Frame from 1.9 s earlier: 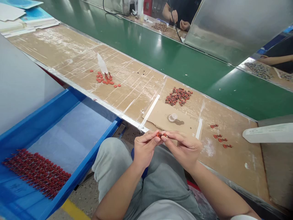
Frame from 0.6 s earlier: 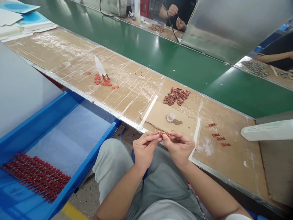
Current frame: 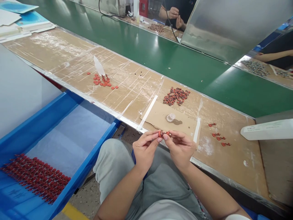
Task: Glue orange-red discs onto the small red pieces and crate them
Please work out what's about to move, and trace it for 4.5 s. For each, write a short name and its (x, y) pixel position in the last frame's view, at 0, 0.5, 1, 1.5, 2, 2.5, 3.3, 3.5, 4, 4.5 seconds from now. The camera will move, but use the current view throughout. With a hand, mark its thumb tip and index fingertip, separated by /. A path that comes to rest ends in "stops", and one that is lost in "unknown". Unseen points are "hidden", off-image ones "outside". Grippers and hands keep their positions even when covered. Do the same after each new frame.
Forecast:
small red piece with orange-red disc base: (163, 133) (165, 134) (168, 135) (227, 150) (234, 152) (231, 149) stops
orange-red disc: hidden hidden hidden hidden (157, 145) (159, 145) (174, 142) (173, 142) (161, 130) (159, 129)
left hand: (161, 139)/(159, 135) (163, 140)/(162, 137) (166, 142)/(163, 138) (164, 136)/(159, 130) (157, 129)/(162, 129) (155, 130)/(167, 129) (167, 139)/(172, 135) (174, 144)/(175, 138) (160, 131)/(160, 126) (158, 129)/(158, 125)
right hand: (164, 137)/(168, 132) (166, 137)/(170, 132) (168, 138)/(174, 133) (226, 152)/(234, 150) (232, 152)/(240, 149) (218, 158)/(225, 153) (176, 144)/(176, 139) (176, 142)/(174, 138) (188, 107)/(187, 110) (182, 100)/(183, 103)

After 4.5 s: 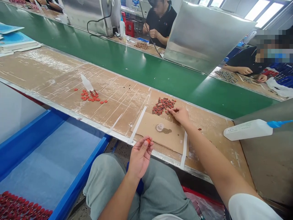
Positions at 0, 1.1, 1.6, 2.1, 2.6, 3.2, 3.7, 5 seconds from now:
orange-red disc: (148, 141) (151, 140) (152, 140) (152, 139) (152, 139) (154, 140) (153, 143) (152, 144)
small red piece: (168, 110) (171, 120) (168, 123) (165, 124) (165, 125) (163, 137) (158, 142) (157, 143)
left hand: (147, 142)/(147, 137) (151, 143)/(150, 137) (151, 143)/(150, 137) (151, 142)/(150, 137) (151, 142)/(150, 137) (153, 143)/(153, 138) (152, 146)/(152, 140) (153, 147)/(151, 143)
right hand: (169, 110)/(171, 112) (171, 121)/(170, 119) (167, 126)/(166, 122) (164, 127)/(163, 124) (164, 127)/(162, 125) (165, 141)/(167, 136) (159, 147)/(161, 141) (157, 148)/(159, 143)

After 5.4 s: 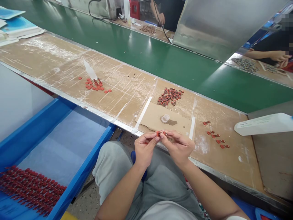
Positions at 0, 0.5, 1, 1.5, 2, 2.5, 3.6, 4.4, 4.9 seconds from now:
orange-red disc: (158, 134) (161, 135) (161, 136) (162, 137) (163, 138) (165, 139) (232, 152) (229, 151) (229, 151)
small red piece: (163, 133) (165, 134) (166, 134) (168, 136) (169, 137) (171, 136) (238, 155) (233, 151) (233, 151)
orange-red disc: hidden hidden hidden hidden hidden hidden hidden (161, 150) (165, 145)
left hand: (159, 138)/(156, 136) (161, 140)/(159, 137) (161, 141)/(160, 137) (161, 142)/(161, 138) (162, 143)/(162, 140) (164, 145)/(161, 139) (151, 128)/(150, 126) (155, 134)/(170, 133) (162, 141)/(168, 134)
right hand: (161, 137)/(165, 133) (164, 138)/(167, 135) (164, 139)/(169, 133) (165, 140)/(169, 136) (165, 140)/(171, 137) (169, 140)/(174, 135) (232, 153)/(239, 151) (165, 158)/(165, 148) (167, 145)/(166, 137)

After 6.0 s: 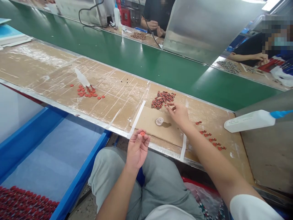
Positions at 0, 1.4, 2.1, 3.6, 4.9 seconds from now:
orange-red disc: (142, 133) (146, 134) (146, 133) (150, 137) (150, 140)
small red piece: (168, 106) (170, 110) (165, 118) (169, 124) (154, 139)
left hand: (140, 135)/(140, 131) (145, 136)/(144, 130) (145, 135)/(145, 130) (149, 139)/(149, 134) (148, 142)/(148, 137)
right hand: (168, 108)/(168, 105) (167, 110)/(166, 110) (164, 121)/(162, 117) (171, 125)/(170, 123) (155, 143)/(156, 139)

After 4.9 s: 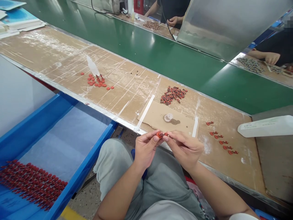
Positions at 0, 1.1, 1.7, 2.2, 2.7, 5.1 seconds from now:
orange-red disc: (159, 134) (165, 140) (221, 153) (268, 156) (255, 154) hidden
small red piece: (165, 134) (172, 140) (230, 157) (279, 161) (267, 159) hidden
left hand: (158, 136)/(158, 131) (166, 144)/(165, 137) (219, 159)/(221, 150) (268, 161)/(271, 156) (255, 159)/(262, 155) unknown
right hand: (165, 139)/(168, 135) (169, 143)/(174, 139) (222, 156)/(236, 157) (262, 160)/(289, 160) (252, 155)/(263, 156) (219, 136)/(224, 131)

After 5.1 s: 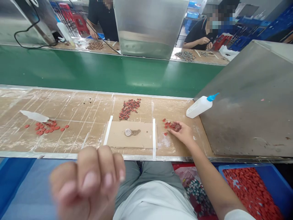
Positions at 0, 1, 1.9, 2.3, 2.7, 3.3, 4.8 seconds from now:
bunch of red pieces with disc bases: (173, 126) (166, 121) (151, 113) outside outside outside (40, 216)
left hand: (81, 179)/(78, 177) (108, 167)/(108, 164) (85, 214)/(90, 206) outside outside outside outside
right hand: (169, 129)/(173, 123) (162, 120)/(165, 122) (144, 109)/(147, 110) outside outside outside outside

